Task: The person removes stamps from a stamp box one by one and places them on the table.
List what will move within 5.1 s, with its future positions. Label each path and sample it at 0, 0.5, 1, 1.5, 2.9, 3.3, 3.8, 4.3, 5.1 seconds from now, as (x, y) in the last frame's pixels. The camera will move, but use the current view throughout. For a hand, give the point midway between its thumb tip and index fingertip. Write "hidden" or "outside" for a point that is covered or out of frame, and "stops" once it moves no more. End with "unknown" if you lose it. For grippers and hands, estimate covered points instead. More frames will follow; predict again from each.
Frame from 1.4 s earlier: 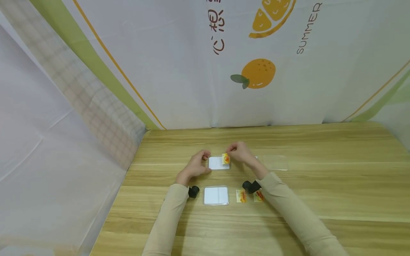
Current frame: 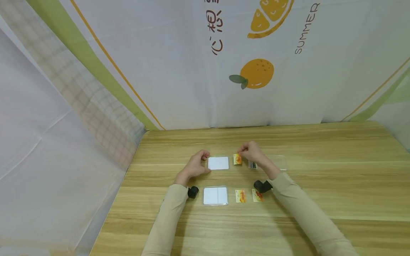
left hand: (207, 163) (207, 163) (207, 163) (208, 163) (232, 156) (240, 155) (251, 156) (263, 159) (266, 160)
right hand: (237, 154) (239, 156) (241, 157) (241, 157) (254, 154) (259, 153) (268, 155) (275, 156) (279, 160)

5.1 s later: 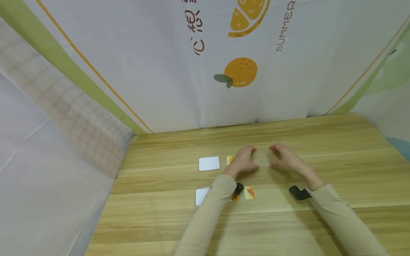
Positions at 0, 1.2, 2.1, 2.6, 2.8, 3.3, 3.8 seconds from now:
clear plastic box lid: (263, 159) (264, 158) (256, 157) (251, 157) (249, 157) (241, 158) (232, 159)
left hand: (255, 158) (254, 158) (247, 155) (242, 156) (240, 156) (232, 156) (222, 157)
right hand: (267, 157) (267, 157) (261, 156) (257, 156) (254, 156) (246, 156) (236, 157)

